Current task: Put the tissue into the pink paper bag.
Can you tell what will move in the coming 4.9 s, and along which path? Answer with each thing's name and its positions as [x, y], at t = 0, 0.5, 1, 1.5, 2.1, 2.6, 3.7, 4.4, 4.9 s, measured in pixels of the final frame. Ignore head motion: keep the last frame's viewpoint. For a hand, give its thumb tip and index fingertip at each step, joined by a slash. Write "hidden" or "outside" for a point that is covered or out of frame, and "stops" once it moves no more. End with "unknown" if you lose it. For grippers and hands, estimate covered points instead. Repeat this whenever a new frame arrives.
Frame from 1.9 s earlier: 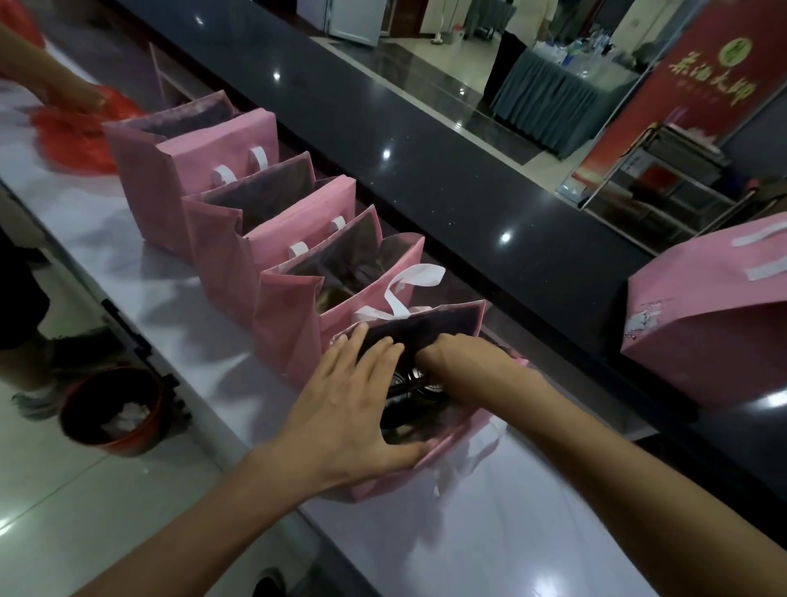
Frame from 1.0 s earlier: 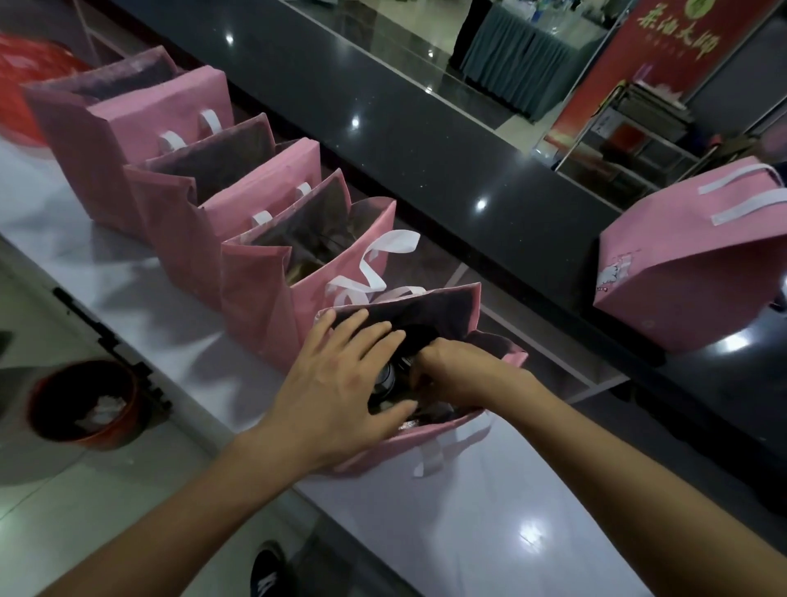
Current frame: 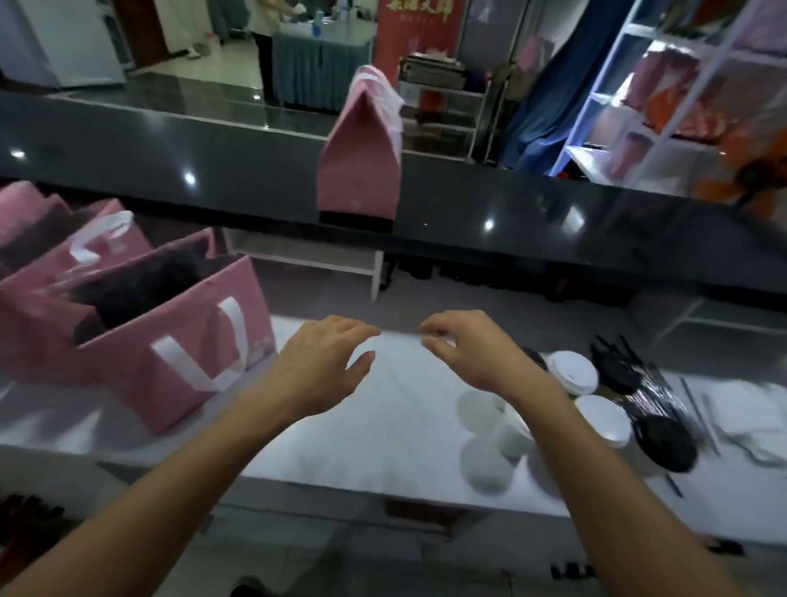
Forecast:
white tissues: [744, 412] [744, 412] [744, 412] [744, 412] [744, 412] [750, 429] [713, 401] [726, 386] [749, 369]
left hand: [372, 349]/[379, 324] [591, 436]/[597, 415] [740, 461]/[736, 448] [770, 429]/[773, 419] [778, 438]/[755, 409] [748, 413]/[749, 414] [738, 396]/[744, 398] [735, 384]/[743, 390] outside/[785, 364]
right hand: [426, 337]/[420, 331] [667, 475]/[652, 458] outside outside outside outside outside outside [785, 373]/[777, 371]

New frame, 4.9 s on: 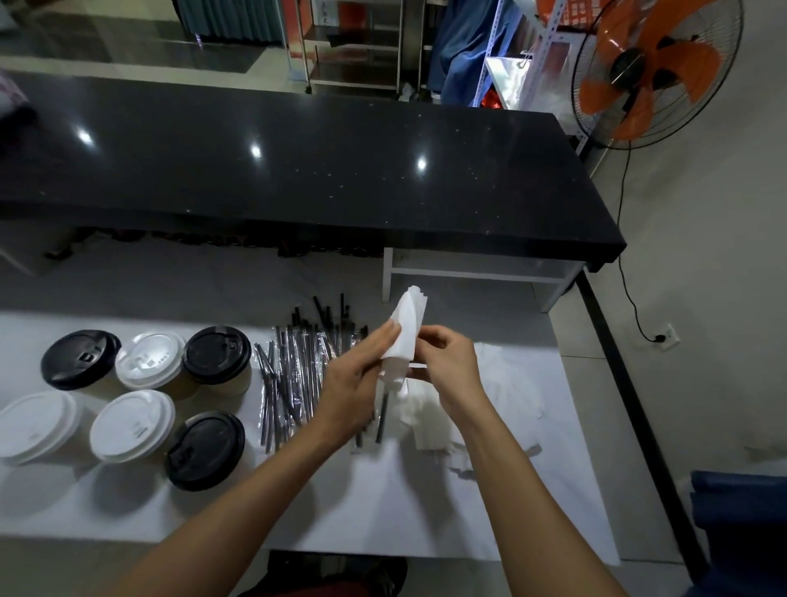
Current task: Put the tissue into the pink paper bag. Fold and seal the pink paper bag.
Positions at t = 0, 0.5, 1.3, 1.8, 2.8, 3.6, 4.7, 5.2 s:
white tissues: [403, 330] [369, 341] outside outside outside outside hidden hidden
left hand: [382, 360]/[395, 326] [340, 381]/[361, 343] outside outside outside outside outside outside
right hand: [408, 337]/[403, 334] [385, 338]/[378, 334] outside outside outside outside outside outside

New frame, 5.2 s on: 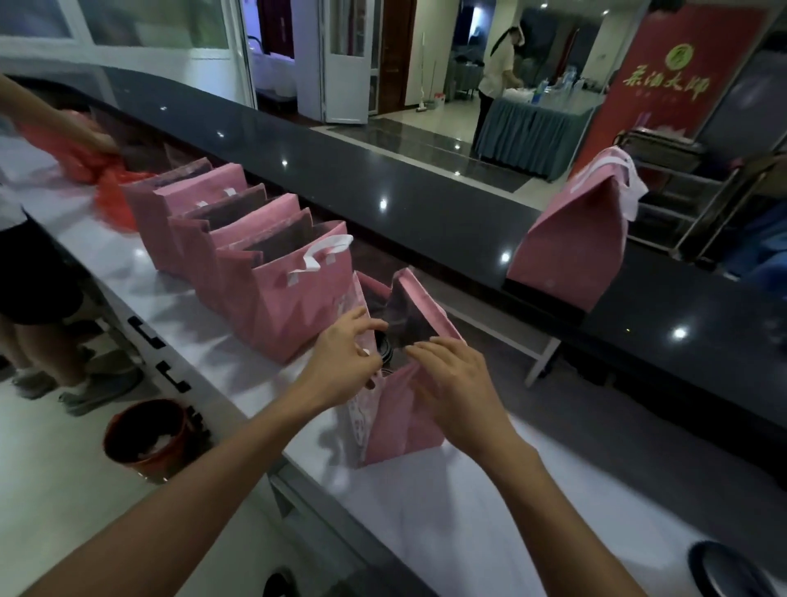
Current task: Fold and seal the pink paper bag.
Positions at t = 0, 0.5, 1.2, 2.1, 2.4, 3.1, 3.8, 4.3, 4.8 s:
pink bag with white handles: [400, 382] [413, 381] [419, 399] [432, 393] [437, 384] [444, 377] [443, 379] [443, 385] [444, 391]
left hand: [375, 355]/[386, 322] [357, 324]/[375, 294] [393, 356]/[393, 340] [407, 346]/[390, 317] [416, 340]/[398, 291] [419, 333]/[414, 320] [416, 331]/[409, 329] [410, 337]/[410, 326] [413, 347]/[425, 337]
right hand: [414, 385]/[409, 349] [469, 380]/[468, 378] [486, 381]/[490, 364] [477, 321]/[473, 312] [485, 309]/[472, 307] [487, 344]/[512, 300] [489, 339]/[518, 305] [497, 346]/[504, 347] [522, 353]/[511, 343]

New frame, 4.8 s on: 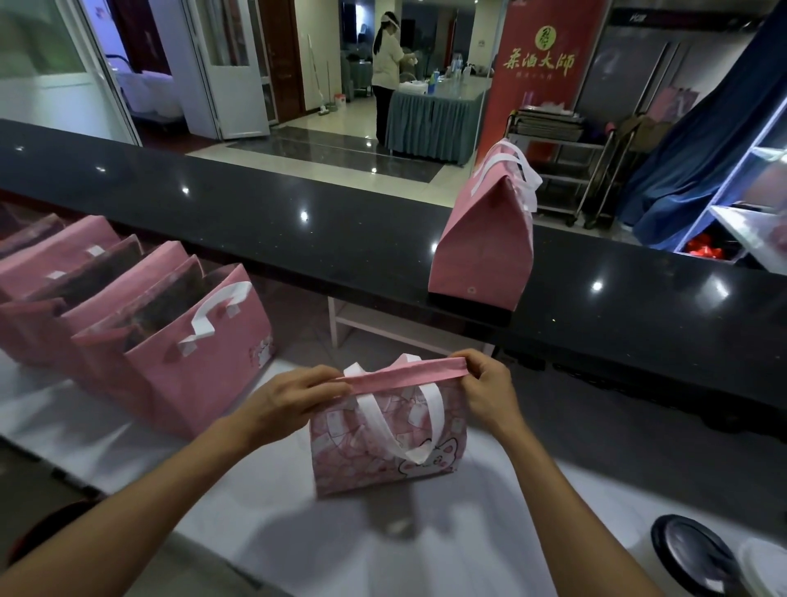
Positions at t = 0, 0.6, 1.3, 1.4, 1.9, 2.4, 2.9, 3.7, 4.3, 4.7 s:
pink bag with white handles: [389, 428] [386, 431] [380, 441] [380, 438] [383, 450] [385, 454] [386, 451] [381, 444] [323, 394] [304, 268]
left hand: [340, 399]/[350, 384] [336, 391]/[341, 387] [374, 387]/[367, 386] [371, 389]/[366, 386] [351, 396]/[349, 392] [338, 387]/[338, 386] [341, 398]/[351, 360] [385, 531]/[352, 466] [308, 453]/[276, 406] [282, 333]/[251, 282]
right hand: [458, 371]/[444, 364] [454, 384]/[438, 347] [410, 383]/[407, 382] [423, 385]/[424, 388] [442, 410]/[445, 403] [461, 413]/[465, 417] [421, 438]/[435, 450] [414, 510]/[423, 455] [368, 449]/[375, 390] [339, 332]/[356, 273]

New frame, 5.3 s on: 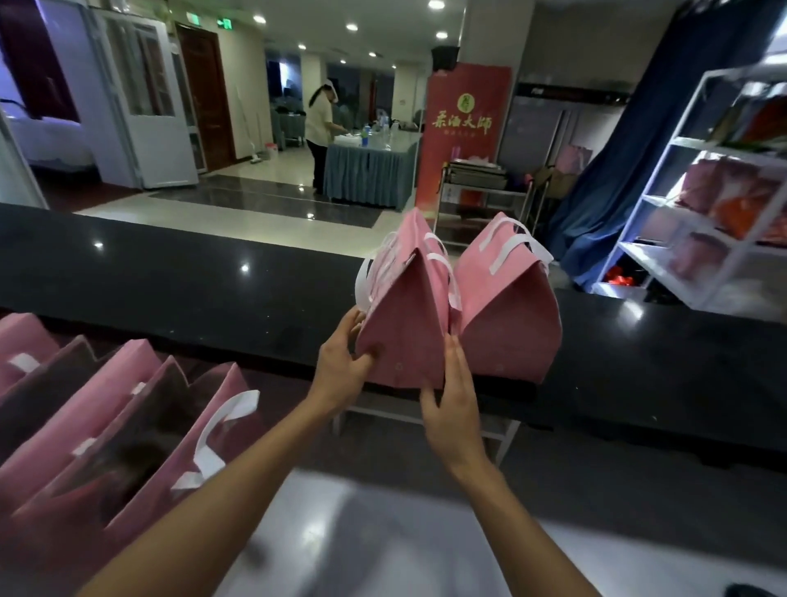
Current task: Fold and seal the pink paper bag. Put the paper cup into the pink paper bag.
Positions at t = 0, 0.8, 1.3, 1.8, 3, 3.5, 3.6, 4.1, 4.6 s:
pink bag with white handles: [141, 468] [141, 468] [141, 468] [141, 468] [196, 508] [185, 516] [191, 515] [185, 494] [190, 486]
white paper cup with black lid: outside outside outside outside [103, 426] [93, 471] [86, 480] [84, 538] [117, 547]
left hand: [379, 349]/[367, 310] [400, 398]/[400, 374] [644, 580]/[635, 546] outside [108, 505]/[129, 501] [107, 551]/[102, 556] [111, 550]/[111, 560] [95, 582]/outside [75, 590]/outside
right hand: [426, 380]/[449, 333] [504, 449]/[500, 415] outside/[725, 560] outside/[706, 555] [127, 432]/[149, 350] [106, 490]/[83, 426] [103, 503]/[77, 445] [115, 560]/[78, 513] [144, 561]/[119, 516]

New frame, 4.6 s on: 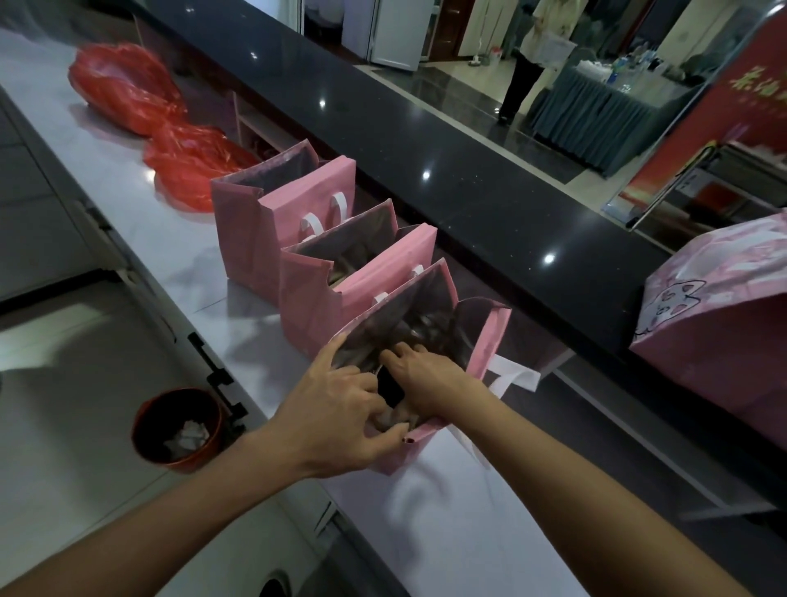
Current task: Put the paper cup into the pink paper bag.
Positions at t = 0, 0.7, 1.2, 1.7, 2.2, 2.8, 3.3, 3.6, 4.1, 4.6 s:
pink bag with white handles: [418, 363] [428, 396] [413, 379] [413, 379] [413, 379] [413, 379] [413, 379] [414, 392] [411, 386] [431, 377]
white paper cup with white lid: outside outside outside outside outside outside [629, 396] [480, 325] [430, 338] [423, 347]
left hand: [410, 416]/[368, 426] [416, 388]/[411, 380] [672, 534]/[677, 505] outside outside outside [524, 410]/[518, 388] [431, 392]/[427, 377] [445, 420]/[408, 410] [443, 416]/[401, 412]
right hand: [395, 405]/[384, 360] [425, 347]/[413, 336] [699, 528]/[691, 495] outside outside outside [627, 412]/[652, 336] [474, 329]/[486, 268] [430, 353]/[414, 297] [428, 360]/[407, 316]

